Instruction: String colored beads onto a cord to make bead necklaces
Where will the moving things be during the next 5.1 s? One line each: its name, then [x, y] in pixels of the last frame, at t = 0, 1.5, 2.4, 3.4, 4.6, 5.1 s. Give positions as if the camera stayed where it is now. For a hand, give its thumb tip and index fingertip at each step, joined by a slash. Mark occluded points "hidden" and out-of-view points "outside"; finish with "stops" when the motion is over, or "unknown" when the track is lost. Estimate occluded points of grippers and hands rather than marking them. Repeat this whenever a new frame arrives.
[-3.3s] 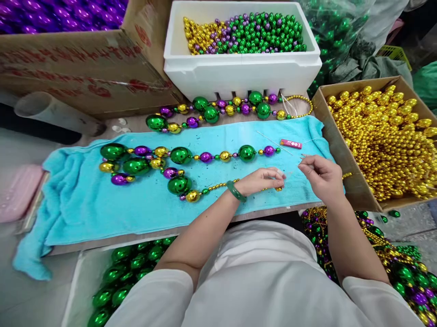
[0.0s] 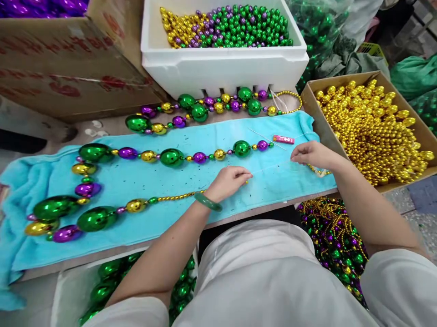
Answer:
green, purple and gold bead necklace: [147, 182] [158, 174] [164, 179] [165, 174] [156, 175] [156, 175]
small scissors with wrapped handles: [315, 168] [321, 146] [316, 165] [293, 188] [308, 164] [289, 163]
left hand: [253, 175]/[252, 180] [265, 166]/[265, 166] [277, 177]/[276, 180] [277, 171]/[275, 173] [271, 179]/[273, 183] [272, 184]/[274, 189]
right hand: [290, 160]/[292, 163] [319, 150]/[318, 143] [305, 162]/[306, 166] [288, 180]/[282, 184] [300, 163]/[304, 162] [285, 151]/[289, 152]

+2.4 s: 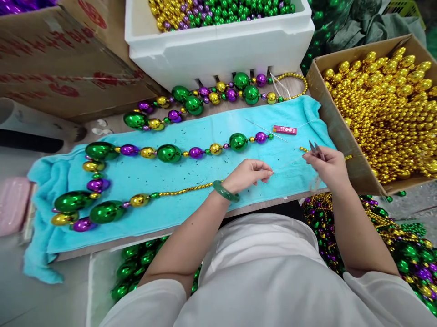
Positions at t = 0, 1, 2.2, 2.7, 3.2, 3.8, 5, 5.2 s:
green, purple and gold bead necklace: [154, 177] [155, 173] [147, 173] [147, 173] [147, 173] [147, 173] [135, 180] [139, 180]
small scissors with wrapped handles: [317, 159] [290, 185] [310, 158] [288, 156] [292, 158] stops
pink lighter: [285, 130] [285, 130] [285, 130] [285, 130] [282, 117] [285, 119] stops
left hand: [273, 173]/[273, 176] [273, 167]/[272, 169] [267, 175]/[270, 178] [267, 181]/[270, 186] [253, 171]/[259, 171] [253, 168]/[258, 166] [234, 130]/[236, 131] [251, 138]/[250, 140]
right hand: [305, 156]/[306, 160] [285, 176]/[279, 180] [301, 157]/[306, 155] [284, 143]/[290, 144] [282, 123]/[284, 120] [309, 138]/[307, 142] [238, 124]/[238, 128] [253, 124]/[251, 124]

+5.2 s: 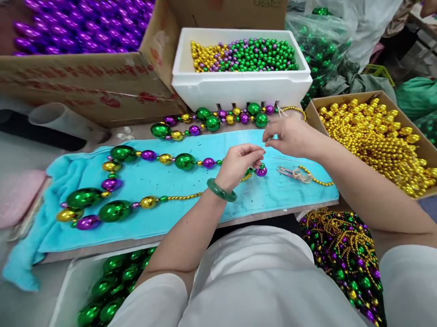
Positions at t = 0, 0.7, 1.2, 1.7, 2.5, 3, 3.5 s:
small scissors with wrapped handles: [294, 174] [294, 169] [278, 181] [279, 178] [283, 179] [297, 174] hidden
left hand: [267, 153]/[264, 155] [255, 153]/[253, 154] [259, 156]/[257, 158] [265, 164]/[262, 167] [266, 166]/[267, 168] [258, 161]/[257, 164] [251, 154]/[251, 158]
right hand: [268, 142]/[266, 143] [295, 173]/[293, 168] [273, 182]/[266, 173] [278, 161]/[268, 170] [281, 164]/[272, 174] [291, 170]/[291, 174] [266, 168]/[254, 158]

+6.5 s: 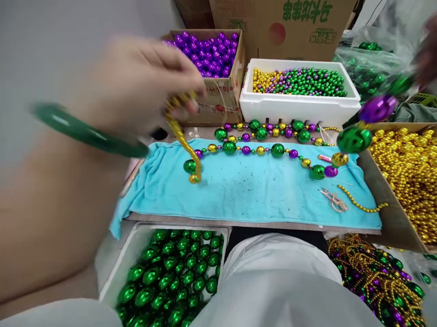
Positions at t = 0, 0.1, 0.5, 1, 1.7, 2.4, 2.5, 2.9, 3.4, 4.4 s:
green, purple and gold bead necklace: hidden [266, 154] [248, 166] [248, 167] [247, 167] [248, 168] stops

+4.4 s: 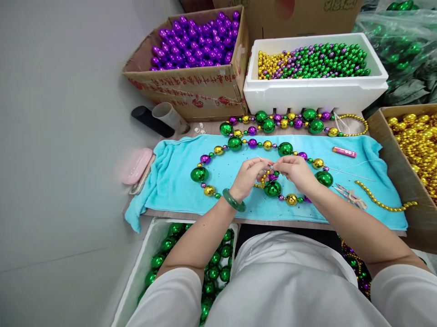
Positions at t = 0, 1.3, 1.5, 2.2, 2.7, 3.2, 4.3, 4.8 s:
left hand: [271, 163]/[273, 167] [270, 170]/[275, 167] [269, 167]/[268, 172] [270, 173]/[274, 174] [259, 167]/[262, 167] [264, 171]/[263, 175] [265, 166]/[265, 172] [271, 171]/[272, 176]
right hand: [273, 166]/[275, 171] [273, 169]/[275, 169] [278, 167]/[277, 169] [272, 167]/[266, 166] [273, 168]/[275, 169] [286, 176]/[287, 177] [278, 160]/[285, 160] [273, 161]/[281, 161]

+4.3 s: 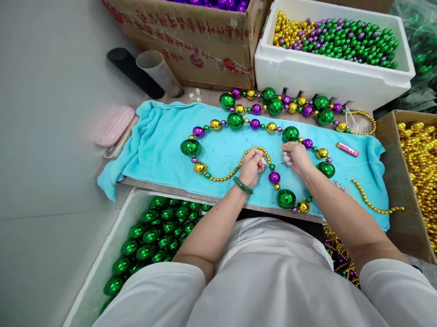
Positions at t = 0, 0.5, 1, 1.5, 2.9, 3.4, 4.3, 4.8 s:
left hand: [265, 149]/[264, 156] [271, 156]/[271, 162] [261, 152]/[262, 155] [274, 167]/[271, 169] [281, 170]/[276, 175] [276, 168]/[273, 174] [266, 169]/[264, 176] [269, 169]/[267, 174]
right hand: [280, 146]/[287, 147] [275, 146]/[283, 147] [277, 141]/[285, 143] [277, 138]/[287, 141] [256, 199]/[257, 199] [279, 172]/[274, 168] [280, 167]/[280, 168] [274, 164]/[279, 164]

